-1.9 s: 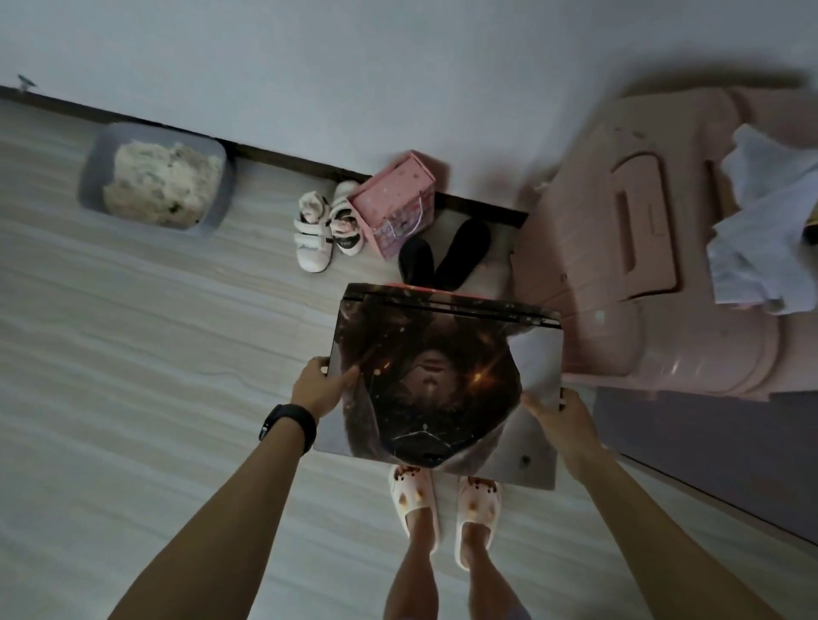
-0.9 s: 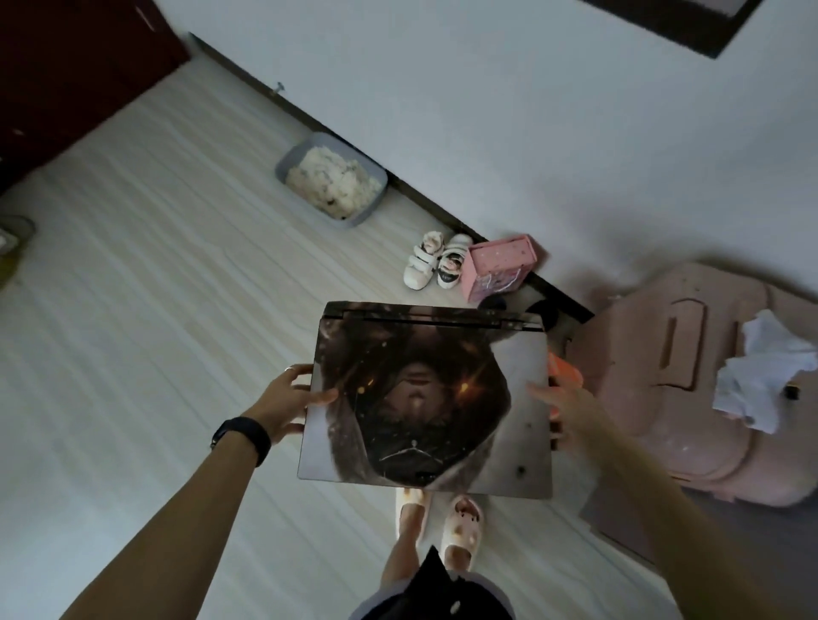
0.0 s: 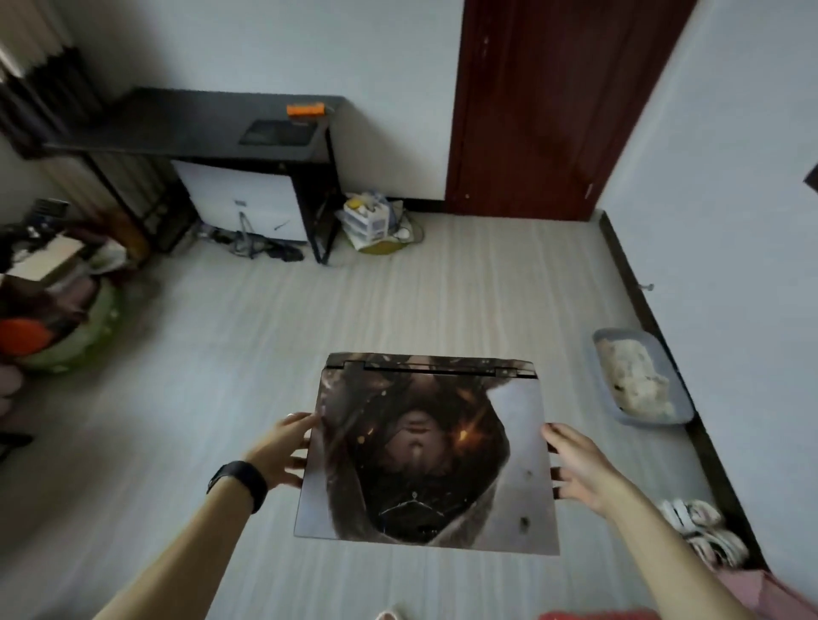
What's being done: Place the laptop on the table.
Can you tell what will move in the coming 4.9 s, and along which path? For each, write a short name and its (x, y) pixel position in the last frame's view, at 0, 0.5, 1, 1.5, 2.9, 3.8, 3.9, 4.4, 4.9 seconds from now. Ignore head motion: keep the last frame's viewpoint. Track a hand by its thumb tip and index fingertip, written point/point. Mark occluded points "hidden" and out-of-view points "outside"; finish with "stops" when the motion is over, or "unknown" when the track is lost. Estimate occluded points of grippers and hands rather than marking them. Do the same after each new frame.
laptop with printed lid: (427, 447) (290, 317) (238, 221) (209, 162) (175, 104) (196, 114) (197, 114) (198, 116) (188, 104)
left hand: (327, 416)/(327, 428) (190, 314)/(195, 325) (156, 218)/(159, 231) (144, 153)/(145, 164) (138, 91)/(138, 97) (168, 110)/(170, 117) (169, 110)/(170, 117) (172, 112)/(171, 120) (169, 117)/(167, 104)
right hand: (542, 427)/(532, 434) (372, 277)/(368, 284) (287, 187)/(295, 195) (251, 141)/(259, 140) (209, 99)/(226, 108) (219, 109)/(236, 116) (219, 109)/(236, 115) (221, 111)/(234, 118) (201, 115)/(223, 110)

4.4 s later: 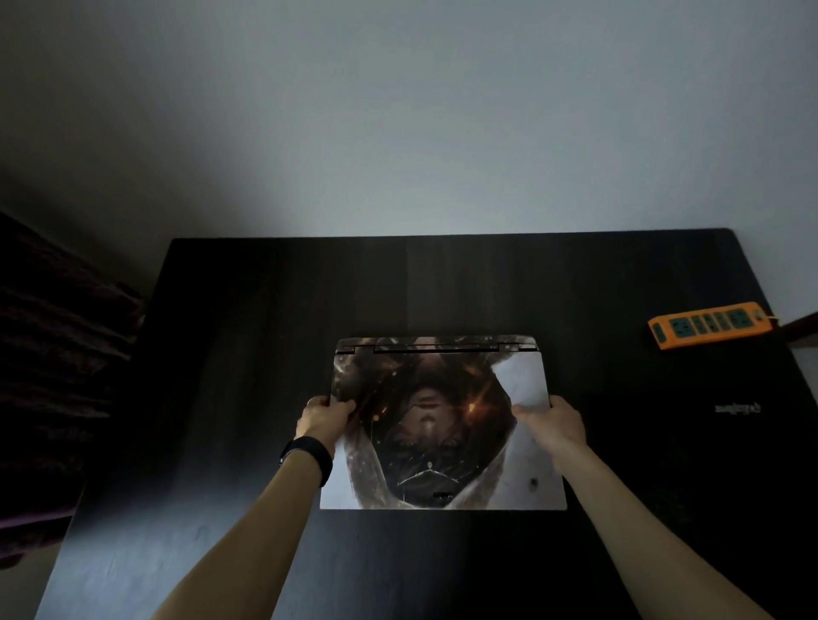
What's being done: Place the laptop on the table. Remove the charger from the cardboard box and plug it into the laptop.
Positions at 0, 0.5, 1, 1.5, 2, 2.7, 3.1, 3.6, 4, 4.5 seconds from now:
laptop with printed lid: (441, 421) (429, 417) (430, 415) (431, 411) (434, 424) (431, 434) (435, 398) (435, 398) (453, 411) (453, 411)
left hand: (355, 403)/(340, 402) (392, 487)/(363, 421) (386, 508)/(367, 437) (387, 504)/(369, 435) (387, 517)/(369, 446) (379, 522)/(369, 460) (386, 481)/(375, 422) (385, 479)/(375, 421) (381, 495)/(375, 451) outside
right hand: (515, 406)/(542, 407) (482, 455)/(522, 403) (474, 507)/(517, 430) (484, 501)/(521, 427) (487, 517)/(524, 442) (491, 524)/(521, 452) (504, 482)/(538, 430) (501, 487)/(535, 431) (520, 493)/(533, 436) outside

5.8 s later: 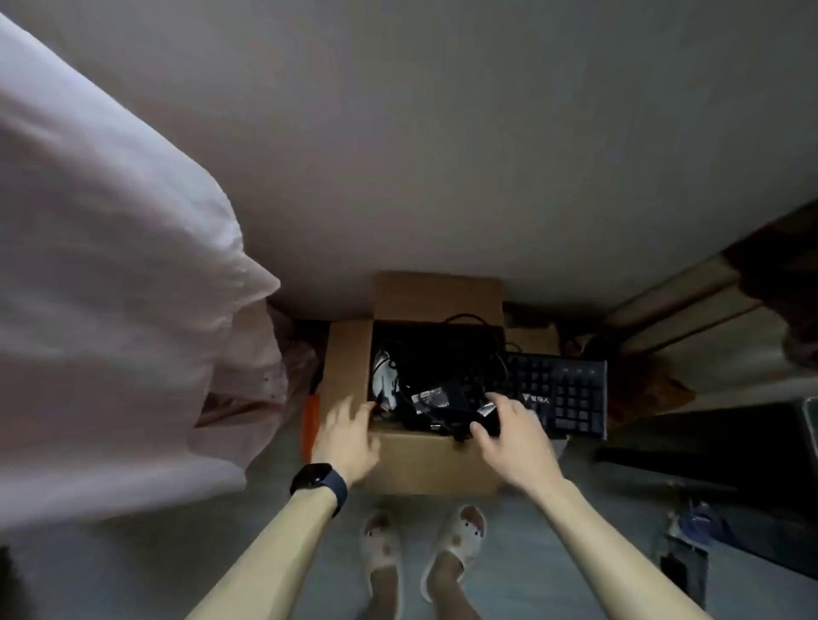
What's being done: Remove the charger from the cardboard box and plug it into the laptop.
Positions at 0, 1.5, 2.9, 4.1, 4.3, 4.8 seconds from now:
black laptop charger with cables: (437, 400) (449, 367) (456, 396) hidden hidden hidden
left hand: (376, 432)/(369, 397) (417, 385)/(391, 348) (532, 324)/(571, 261) unknown
right hand: (475, 421)/(489, 392) (465, 378)/(483, 363) (732, 449)/(708, 441) unknown

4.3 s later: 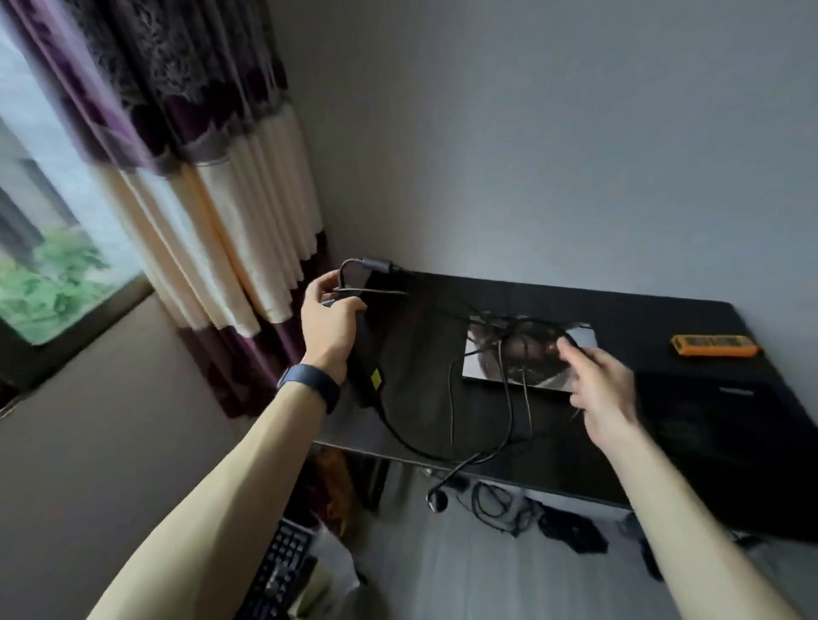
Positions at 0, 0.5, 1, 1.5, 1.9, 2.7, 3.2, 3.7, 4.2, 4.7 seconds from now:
black laptop charger with cables: (363, 358) (480, 293) (525, 300) (549, 298) (544, 281) (563, 336) (586, 341) (645, 331) (644, 320) (653, 319)
left hand: (362, 307)/(345, 275) (455, 246)/(438, 237) (515, 251)/(493, 244) (537, 267)/(520, 267) (527, 265)/(513, 271) (550, 302)/(510, 318) (574, 316)/(570, 331) (556, 291)/(552, 297) (594, 304)/(589, 309) (568, 300)/(568, 295)
right hand: (558, 340)/(563, 353) (751, 355)/(748, 359) (608, 349)/(623, 330) (560, 349)/(562, 351) (645, 311)/(659, 313) (685, 346)/(694, 349) (589, 358)/(602, 338) (633, 356)/(666, 364) (625, 322)/(631, 316) (600, 301)/(598, 307)

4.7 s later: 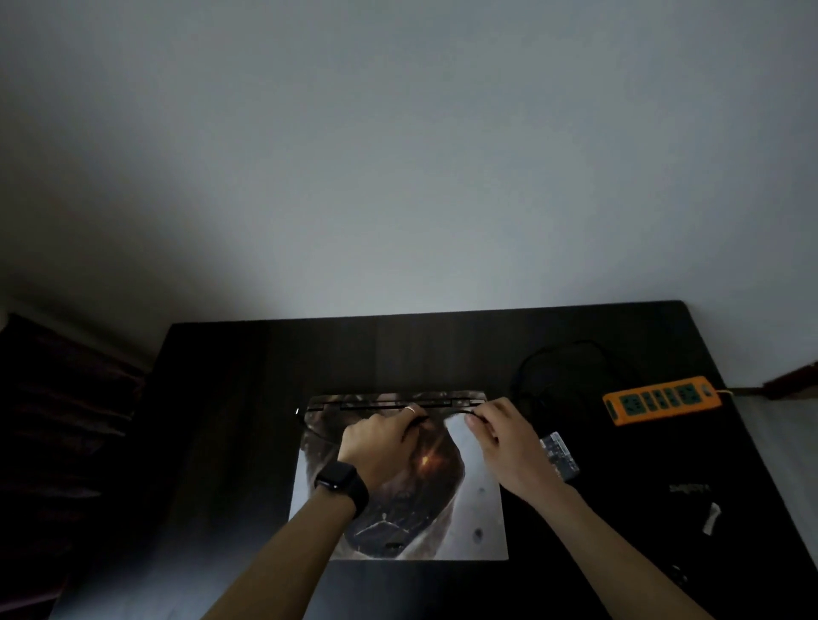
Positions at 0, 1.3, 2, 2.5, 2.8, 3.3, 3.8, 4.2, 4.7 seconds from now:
laptop with printed lid: (397, 473) (397, 473) (397, 473) (395, 473) (393, 474) (384, 483) (384, 484) (385, 477) (390, 472)
black laptop charger with cables: (553, 454) (561, 456) (567, 463) (562, 454) (556, 453) (548, 450) (551, 443) (555, 452) (555, 452)
left hand: (417, 425)/(421, 404) (414, 380)/(418, 381) (391, 442)/(379, 390) (392, 441)/(382, 398) (387, 449)/(373, 400) (377, 468)/(357, 414) (378, 470)/(358, 414) (382, 458)/(365, 405) (388, 442)/(377, 399)
right hand: (470, 417)/(469, 422) (474, 396)/(485, 356) (458, 390)/(462, 395) (443, 368)/(448, 378) (423, 371)/(428, 379) (398, 378)/(403, 391) (411, 385)/(415, 391) (412, 449)/(409, 378) (415, 431)/(413, 374)

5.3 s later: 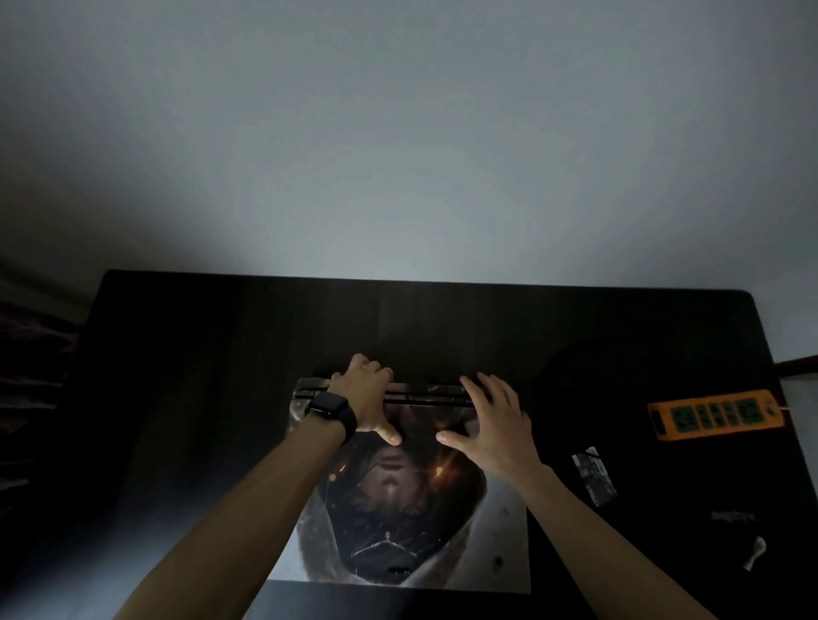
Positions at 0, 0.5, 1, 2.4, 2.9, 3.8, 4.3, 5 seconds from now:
black laptop charger with cables: (593, 474) (593, 474) (593, 474) (566, 363) (533, 330) (524, 333) stops
left hand: (401, 445)/(389, 384) (399, 429)/(391, 377) (464, 499)/(468, 446) (570, 421)/(584, 383) (564, 363)/(571, 351) (677, 404)/(666, 364) (691, 417)/(666, 380) (690, 421)/(661, 379)
right hand: (438, 433)/(464, 377) (437, 432)/(463, 380) (522, 519)/(529, 481) (792, 448)/(782, 454) (740, 388)/(737, 389) (749, 387)/(750, 387) (740, 396)/(744, 397) (720, 401)/(728, 410)

